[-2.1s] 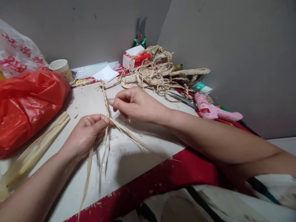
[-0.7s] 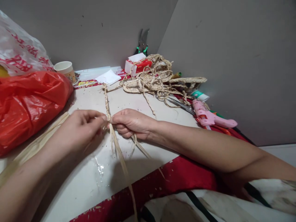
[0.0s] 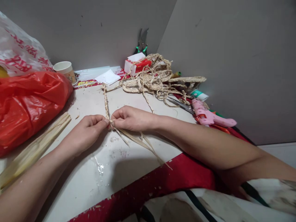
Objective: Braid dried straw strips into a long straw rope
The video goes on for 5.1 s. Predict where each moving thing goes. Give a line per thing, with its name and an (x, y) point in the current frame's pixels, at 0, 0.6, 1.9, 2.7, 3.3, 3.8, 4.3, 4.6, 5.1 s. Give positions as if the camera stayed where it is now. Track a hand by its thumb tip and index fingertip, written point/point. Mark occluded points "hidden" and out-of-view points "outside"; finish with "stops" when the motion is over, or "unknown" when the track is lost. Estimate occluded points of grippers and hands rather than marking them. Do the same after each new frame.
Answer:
straw braid with loose strands: (109, 117) (109, 118) (107, 115) (111, 114) (112, 112) (115, 109) stops
wide dried corn husk: hidden hidden outside outside outside outside outside (27, 146) outside
left hand: (111, 122)/(109, 131) (113, 121)/(103, 131) (113, 119)/(107, 127) (115, 122)/(113, 129) (114, 121)/(108, 129) (67, 107)/(61, 112) (52, 126)/(47, 126) (40, 118)/(28, 113) outside
right hand: (112, 127)/(115, 131) (113, 134)/(119, 142) (105, 119)/(116, 126) (107, 121)/(118, 127) (108, 119)/(121, 123) (110, 118)/(123, 121) (110, 119)/(122, 122) stops

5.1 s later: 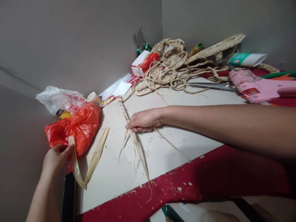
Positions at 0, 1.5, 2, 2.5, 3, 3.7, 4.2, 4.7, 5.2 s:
wide dried corn husk: (76, 165) (131, 161) (114, 161) (101, 161) (88, 160) (106, 179) stops
left hand: (74, 146)/(69, 151) (129, 131)/(131, 128) unknown
right hand: (127, 129)/(136, 129) (129, 127)/(133, 128) (131, 127)/(134, 128) (133, 128)/(134, 130) (131, 128)/(131, 132) (126, 127)/(128, 133) (124, 128)/(131, 135) (124, 130)/(135, 132) (126, 129)/(134, 133)

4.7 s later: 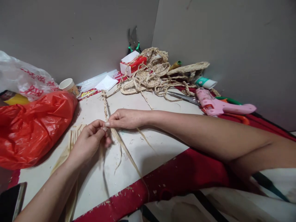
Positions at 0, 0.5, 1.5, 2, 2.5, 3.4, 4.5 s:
straw braid with loose strands: (107, 119) (107, 120) (106, 119) (108, 117) (107, 121) (109, 124) (109, 125)
left hand: (110, 128)/(110, 131) (108, 129)/(110, 131) (104, 129)/(106, 131) (110, 131)/(107, 118) (103, 129)/(104, 125) (109, 129)/(107, 138) (113, 131)/(112, 138)
right hand: (106, 129)/(117, 132) (108, 128)/(116, 134) (105, 128)/(112, 132) (107, 126)/(115, 128) (107, 128)/(109, 132) (112, 133)/(116, 136) (116, 145)/(120, 147)

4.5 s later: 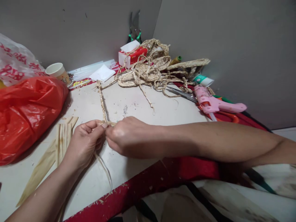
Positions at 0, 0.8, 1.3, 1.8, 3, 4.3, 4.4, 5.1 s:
left hand: (109, 124)/(107, 132) (109, 122)/(108, 129) (104, 130)/(102, 135) (94, 125)/(94, 125) (107, 125)/(103, 134) (105, 126)/(104, 131) (103, 127)/(102, 133) (103, 147)/(100, 150)
right hand: (111, 140)/(115, 142) (102, 124)/(119, 125) (103, 119)/(109, 127) (104, 123)/(105, 129) (110, 131)/(114, 138) (101, 125)/(116, 127) (101, 124)/(114, 128) (104, 133)/(103, 137)

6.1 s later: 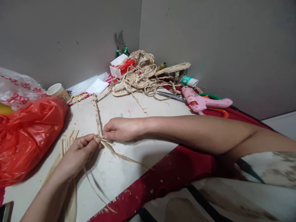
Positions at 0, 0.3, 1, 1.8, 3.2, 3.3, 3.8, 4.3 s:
wide dried corn husk: (71, 199) (71, 199) (71, 199) (71, 199) (71, 199) (71, 199) (71, 199) (68, 186)
left hand: (101, 139)/(99, 150) (101, 139)/(100, 152) (101, 138)/(99, 149) (103, 140)/(102, 148) (104, 144)/(98, 157) (108, 149)/(105, 157) (100, 183)/(101, 176) (67, 154)/(61, 155)
right hand: (109, 139)/(112, 143) (101, 149)/(103, 157) (106, 151)/(110, 159) (96, 134)/(105, 137) (101, 138)/(108, 145) (100, 139)/(107, 146) (100, 143)/(101, 149) (98, 143)/(100, 148)

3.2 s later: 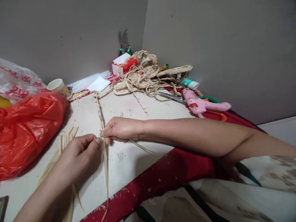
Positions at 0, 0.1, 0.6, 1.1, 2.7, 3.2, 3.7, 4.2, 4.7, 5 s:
straw braid with loose strands: (102, 127) (101, 127) (98, 129) (97, 127) (99, 125) (100, 122) (98, 126) (97, 127) (95, 129) (95, 130)
wide dried corn husk: (66, 143) (66, 143) (66, 143) (66, 181) (96, 176) (71, 183) (42, 191) (10, 200) stops
left hand: (104, 141)/(98, 154) (108, 146)/(105, 154) (99, 179)/(101, 172) (66, 149)/(60, 151) (92, 141)/(91, 138) unknown
right hand: (101, 135)/(108, 142) (100, 136)/(107, 143) (100, 140)/(101, 146) (98, 139)/(101, 145) (102, 138)/(106, 141) (104, 133)/(107, 135) (101, 137)/(108, 139) (97, 137)/(100, 142) (93, 140)/(100, 143) (94, 140)/(102, 142)

